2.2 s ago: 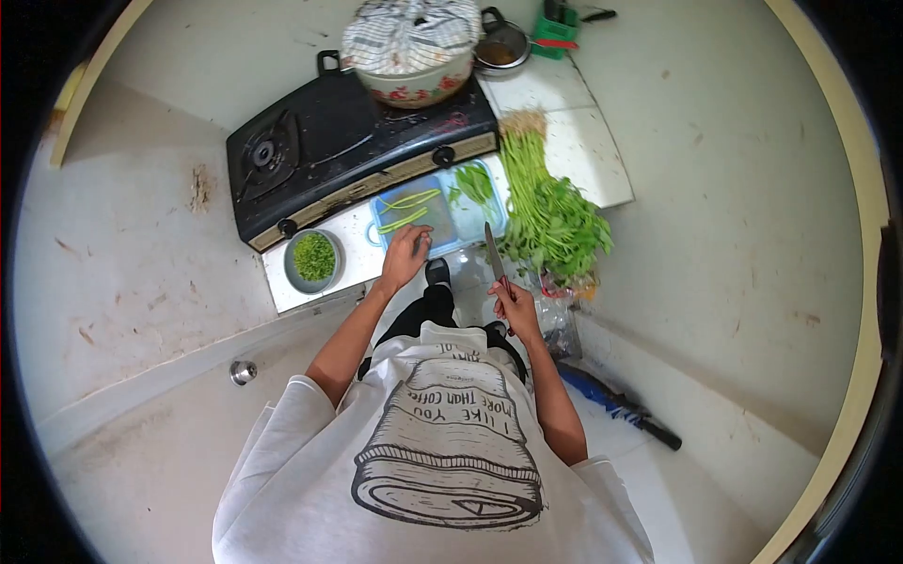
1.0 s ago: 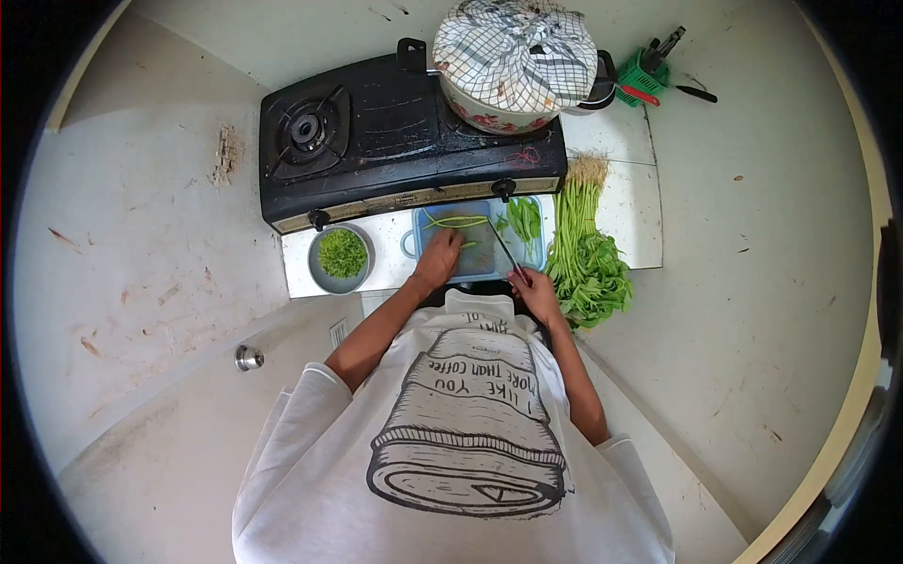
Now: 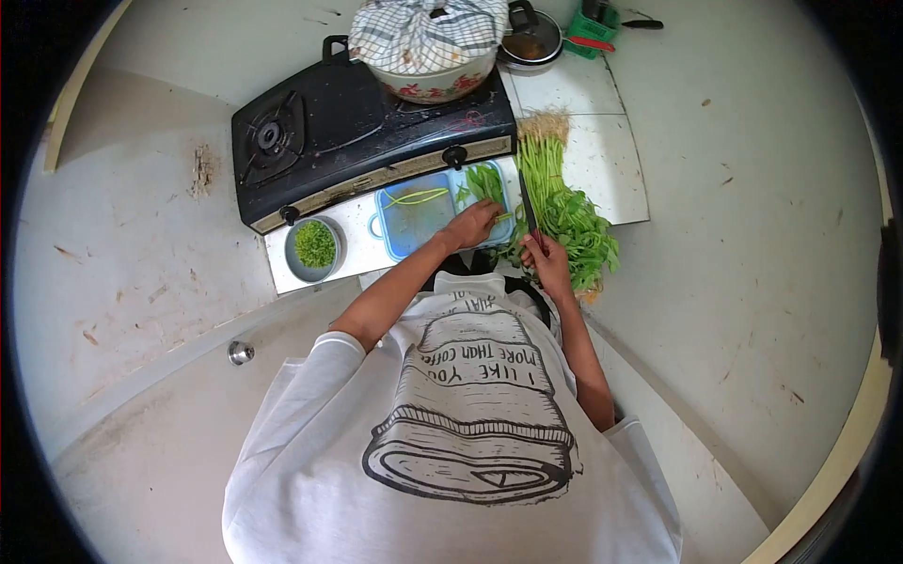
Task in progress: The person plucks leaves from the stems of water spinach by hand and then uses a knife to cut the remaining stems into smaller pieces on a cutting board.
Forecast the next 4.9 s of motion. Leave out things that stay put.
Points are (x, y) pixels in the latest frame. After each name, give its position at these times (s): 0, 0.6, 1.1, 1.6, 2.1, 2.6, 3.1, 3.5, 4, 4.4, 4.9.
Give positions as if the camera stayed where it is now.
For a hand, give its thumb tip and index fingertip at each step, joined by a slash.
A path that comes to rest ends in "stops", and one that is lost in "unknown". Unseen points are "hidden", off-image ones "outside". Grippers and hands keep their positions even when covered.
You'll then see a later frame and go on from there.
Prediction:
kitchen knife with red handle: (532, 219) (512, 227) (474, 221) (451, 221) (446, 223) (445, 244) (452, 238) (458, 231) (449, 225) (437, 227) (429, 236)
bunch of long water spinach stems: (418, 196) (414, 198) (424, 209) (413, 219) (410, 221) (412, 221) (409, 221) (422, 219) (398, 227) (388, 236) (383, 239)
left hand: (493, 222)/(501, 212) (446, 206)/(447, 193) (415, 216)/(421, 203) (400, 233)/(408, 212) (376, 230)/(385, 215) (377, 223)/(387, 220) (383, 230)/(393, 214) (419, 225)/(427, 206) (395, 230)/(396, 212) (386, 238)/(380, 223) (381, 242)/(373, 231)
right hand: (526, 236)/(521, 246) (510, 245)/(508, 252) (472, 239)/(475, 245) (450, 237)/(455, 245) (441, 240)/(445, 245) (438, 262)/(441, 271) (445, 256)/(447, 264) (457, 244)/(467, 247) (455, 238)/(468, 240) (445, 235)/(458, 231) (438, 242)/(446, 237)

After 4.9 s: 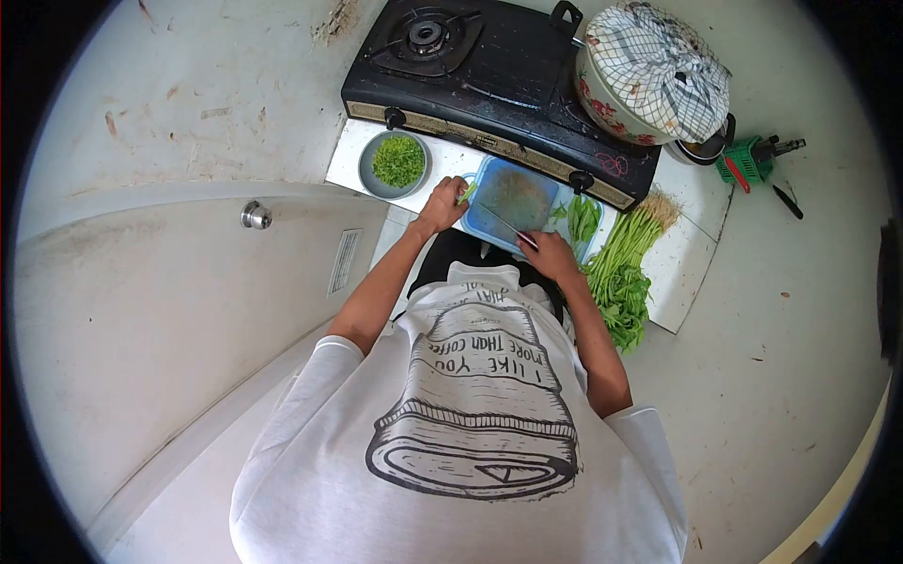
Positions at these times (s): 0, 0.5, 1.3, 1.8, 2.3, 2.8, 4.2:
bunch of long water spinach stems: (461, 197) (460, 189) (480, 198) (480, 201) stops
left hand: (465, 203)/(463, 188) (467, 193)/(468, 181) (488, 208)/(500, 195) stops

